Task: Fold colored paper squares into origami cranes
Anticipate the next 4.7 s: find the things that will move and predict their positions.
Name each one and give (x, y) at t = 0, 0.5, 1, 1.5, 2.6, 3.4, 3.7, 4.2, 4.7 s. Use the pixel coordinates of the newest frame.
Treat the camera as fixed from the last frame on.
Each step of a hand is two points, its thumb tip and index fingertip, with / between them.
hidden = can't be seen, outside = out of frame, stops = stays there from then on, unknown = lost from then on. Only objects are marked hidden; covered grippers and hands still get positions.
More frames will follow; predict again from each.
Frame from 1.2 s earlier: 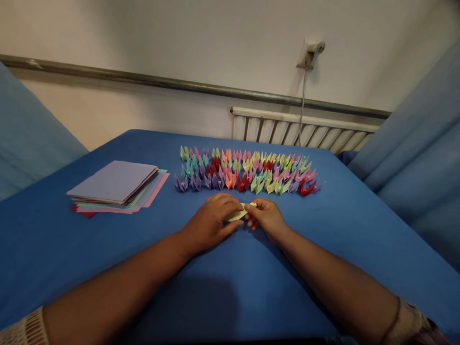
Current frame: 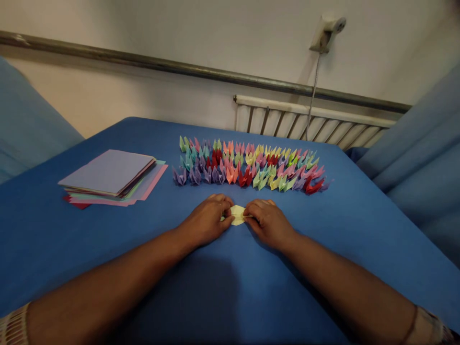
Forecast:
left hand: (232, 218)/(230, 222) (231, 217)/(230, 221) (228, 217)/(227, 220) (231, 212)/(232, 205) (230, 214)/(232, 214) (235, 219)/(233, 223) (234, 217)/(233, 220) (234, 210)/(232, 213) (236, 213)/(235, 205)
right hand: (245, 218)/(244, 219) (248, 230)/(241, 225) (246, 233)/(236, 221) (247, 234)/(234, 223) (246, 235)/(236, 222) (244, 222)/(241, 218) (245, 215)/(243, 216) (243, 210)/(244, 210) (254, 207)/(255, 207)

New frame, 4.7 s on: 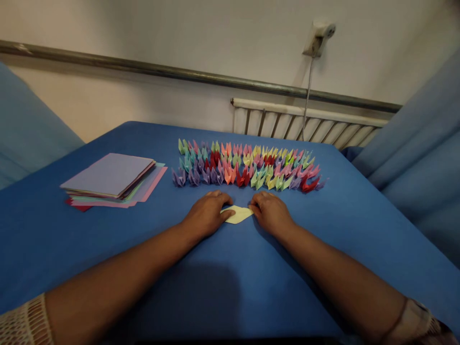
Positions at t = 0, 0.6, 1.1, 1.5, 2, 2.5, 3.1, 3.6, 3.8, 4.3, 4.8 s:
pale yellow origami paper: (238, 214) (236, 214) (238, 201) (236, 209) (237, 208) (234, 207) (235, 210) (239, 211) stops
left hand: (234, 212)/(233, 205) (234, 212)/(235, 206) (233, 204)/(234, 204) (233, 216)/(235, 215) (231, 210)/(231, 212) (235, 209)/(237, 200) (235, 214)/(238, 211) stops
right hand: (252, 206)/(253, 207) (240, 215)/(243, 212) (245, 202)/(244, 204) (241, 217)/(243, 216) (244, 212)/(244, 213) (244, 221)/(236, 216) (245, 223)/(236, 217) (244, 212)/(242, 215) stops

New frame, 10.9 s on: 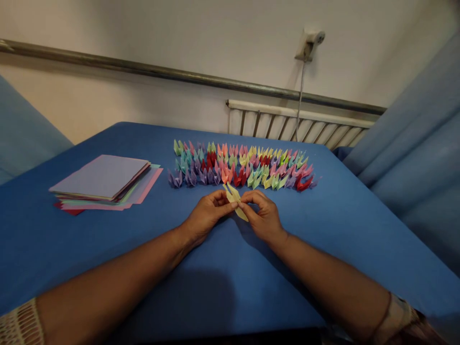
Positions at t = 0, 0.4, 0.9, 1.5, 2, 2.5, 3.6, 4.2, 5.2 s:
pale yellow origami paper: (236, 202) (238, 206) (236, 210) (239, 218) (239, 223) (238, 223) (239, 227) stops
left hand: (240, 205)/(237, 198) (241, 206)/(235, 204) (237, 202)/(236, 201) (245, 209)/(242, 215) (244, 211)/(246, 217) (245, 213)/(246, 219) (247, 218)/(242, 223) (250, 214)/(243, 220) (250, 218)/(244, 227)

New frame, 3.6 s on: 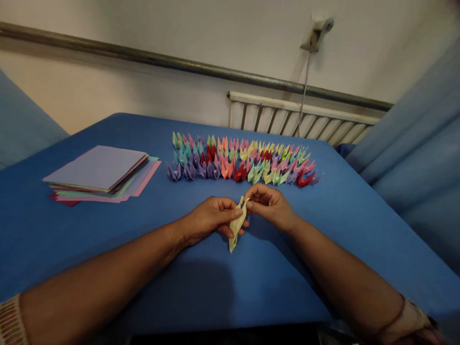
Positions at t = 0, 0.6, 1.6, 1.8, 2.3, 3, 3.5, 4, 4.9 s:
pale yellow origami paper: (237, 222) (235, 221) (235, 221) (235, 223) (234, 219) (236, 220) (235, 217) (232, 208) (238, 206)
left hand: (246, 213)/(241, 219) (249, 209)/(242, 215) (249, 213)/(243, 222) (249, 215)/(243, 225) (246, 212)/(241, 224) (244, 210)/(242, 224) (244, 209)/(242, 212) (237, 198)/(232, 200) (238, 201)/(236, 200)
right hand: (244, 206)/(247, 204) (242, 202)/(246, 201) (241, 202)/(243, 202) (241, 203)/(242, 203) (243, 207)/(240, 204) (240, 206)/(242, 206) (243, 198)/(244, 196) (231, 209)/(238, 208) (240, 200)/(239, 198)

